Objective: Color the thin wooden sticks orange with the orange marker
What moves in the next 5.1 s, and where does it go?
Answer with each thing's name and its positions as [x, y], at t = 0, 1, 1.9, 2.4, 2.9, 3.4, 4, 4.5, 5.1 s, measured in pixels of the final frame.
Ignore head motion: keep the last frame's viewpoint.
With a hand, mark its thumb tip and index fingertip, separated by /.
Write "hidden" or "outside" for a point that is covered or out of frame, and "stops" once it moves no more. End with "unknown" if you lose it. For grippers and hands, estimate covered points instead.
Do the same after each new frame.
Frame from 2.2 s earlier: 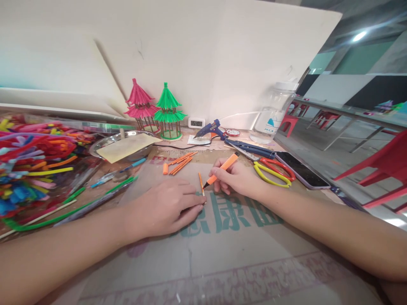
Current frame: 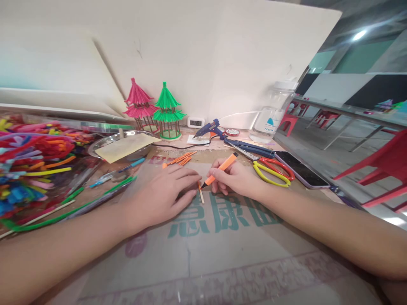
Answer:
right hand: [207, 172]/[212, 177] [206, 178]/[212, 184] [207, 179]/[213, 187] [207, 178]/[213, 186] [206, 177]/[213, 183] [207, 174]/[213, 180] stops

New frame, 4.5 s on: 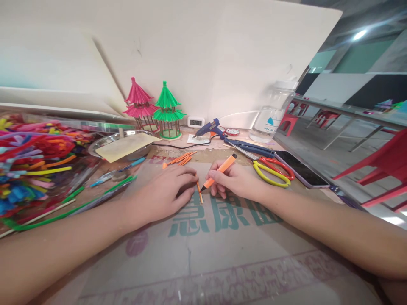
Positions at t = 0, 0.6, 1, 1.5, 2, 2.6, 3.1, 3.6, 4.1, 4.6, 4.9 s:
right hand: [206, 173]/[211, 180] [206, 173]/[211, 179] [205, 176]/[212, 182] [205, 179]/[212, 185] [204, 182]/[211, 186] [205, 181]/[212, 187] [206, 174]/[210, 180] [205, 171]/[210, 177] [204, 176]/[210, 183] [204, 179]/[210, 185] [204, 175]/[209, 182]

